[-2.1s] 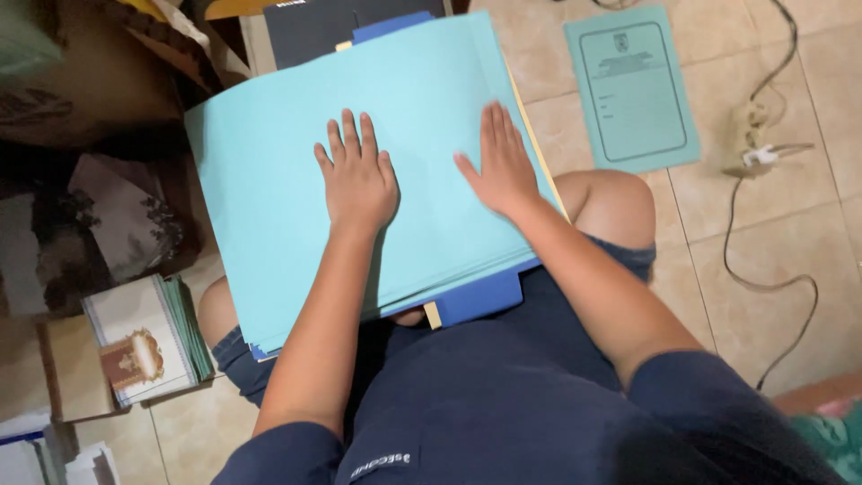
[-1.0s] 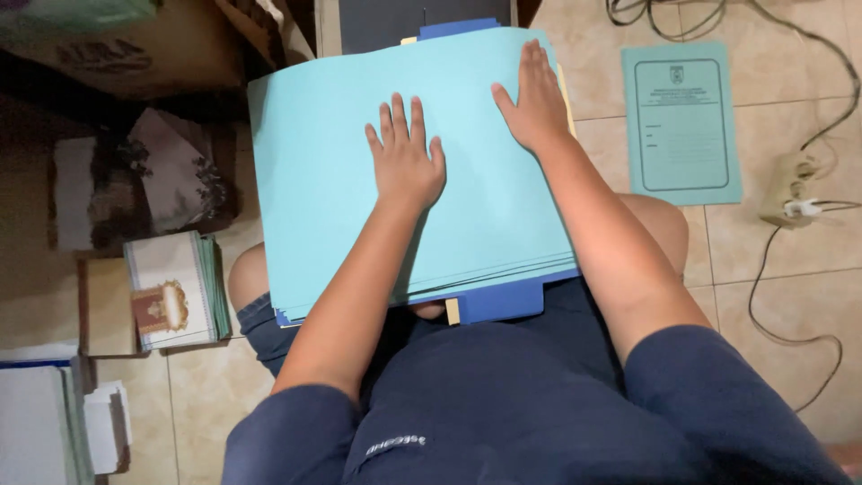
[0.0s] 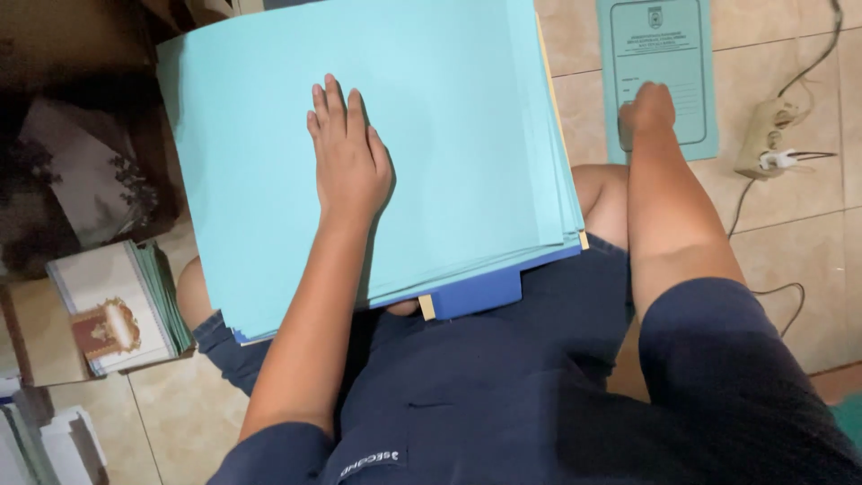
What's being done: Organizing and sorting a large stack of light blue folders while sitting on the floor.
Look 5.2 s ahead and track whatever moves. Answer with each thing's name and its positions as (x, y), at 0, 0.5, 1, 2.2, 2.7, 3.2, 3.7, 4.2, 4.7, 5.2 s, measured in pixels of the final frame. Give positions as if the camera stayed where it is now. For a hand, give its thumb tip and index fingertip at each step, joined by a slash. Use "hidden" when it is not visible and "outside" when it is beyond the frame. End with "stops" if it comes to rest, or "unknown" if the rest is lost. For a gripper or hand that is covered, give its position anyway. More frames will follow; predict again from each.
light blue folder with printed cover: (657, 70) (659, 75) (617, 79) (634, 71) (632, 70) (632, 73) (637, 68) (658, 69) (753, 62) (461, 116)
left hand: (368, 132)/(353, 95) (371, 135)/(356, 97) (372, 136)/(359, 97) (373, 139)/(357, 98) (370, 135)/(355, 97) (371, 136)/(357, 96) (372, 134)/(357, 93) (374, 131)/(360, 92) (350, 140)/(359, 110) (366, 187)/(352, 147)
right hand: (631, 110)/(639, 106) (623, 109)/(627, 100) (586, 100)/(584, 106) (611, 105)/(617, 102) (581, 113)/(598, 93) (630, 101)/(660, 92) (659, 133)/(715, 116) (747, 91)/(751, 91) (830, 183)/outside (553, 182)/(563, 158)

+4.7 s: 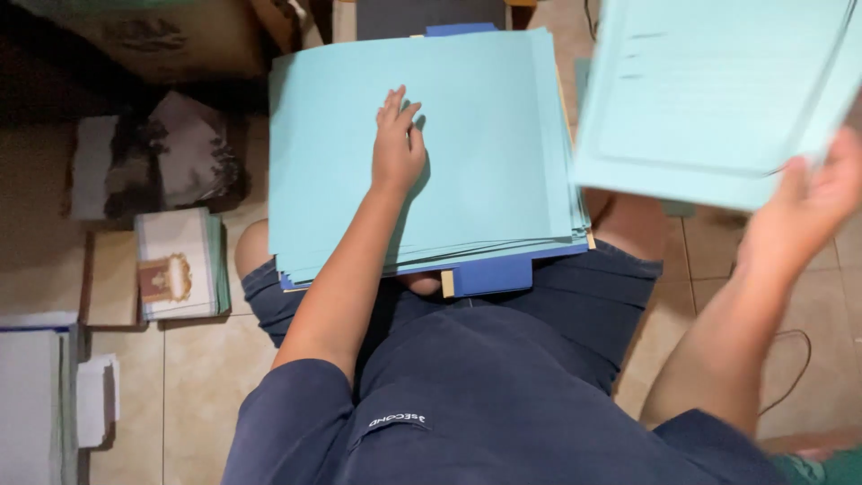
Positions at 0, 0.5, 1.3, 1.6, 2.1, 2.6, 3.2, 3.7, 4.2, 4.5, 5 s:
light blue folder with printed cover: (721, 78) (496, 133) (493, 131) (485, 122) (465, 127) (416, 140) (426, 143) (418, 148) (419, 142) stops
left hand: (409, 132)/(420, 110) (416, 171)/(410, 139) (429, 184)/(422, 149) (428, 183)/(424, 152) (421, 184)/(424, 157) (222, 142)/(237, 140) (425, 138)/(420, 109) (422, 140)/(420, 111) (423, 136)/(421, 108) (438, 143)/(422, 108) (450, 153)/(424, 110)
right hand: (791, 169)/(834, 127) (569, 189)/(578, 171) (564, 187)/(569, 181) (546, 179)/(554, 178) (452, 182)/(451, 155) (420, 198)/(422, 151) (484, 172)/(478, 144) (522, 206)/(558, 170) (534, 190)/(565, 163) (558, 193)/(550, 174) (509, 177)/(529, 142)

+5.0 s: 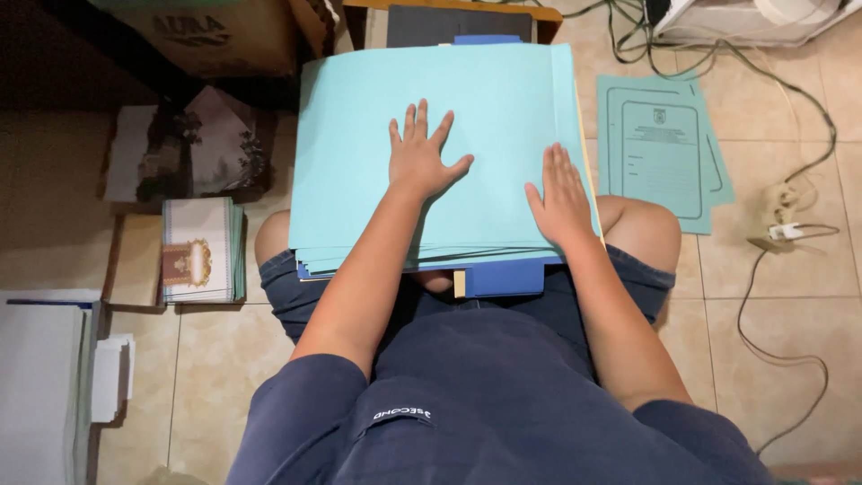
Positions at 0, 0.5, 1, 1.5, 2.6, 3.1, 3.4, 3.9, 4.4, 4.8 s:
left hand: (472, 159)/(448, 117) (468, 161)/(444, 114) (473, 152)/(448, 113) (471, 152)/(445, 115) (452, 84)/(432, 48) (456, 126)/(447, 96) (428, 115)/(417, 87) (442, 125)/(423, 93) (457, 145)/(443, 111) (444, 100)/(422, 68)
right hand: (528, 184)/(550, 152) (525, 88)/(544, 55) (532, 223)/(548, 184) (524, 89)/(544, 59) (507, 206)/(526, 165) (530, 106)/(559, 79) (517, 191)/(540, 152) (503, 70)/(534, 46) (511, 133)/(546, 113) (513, 145)/(549, 118)

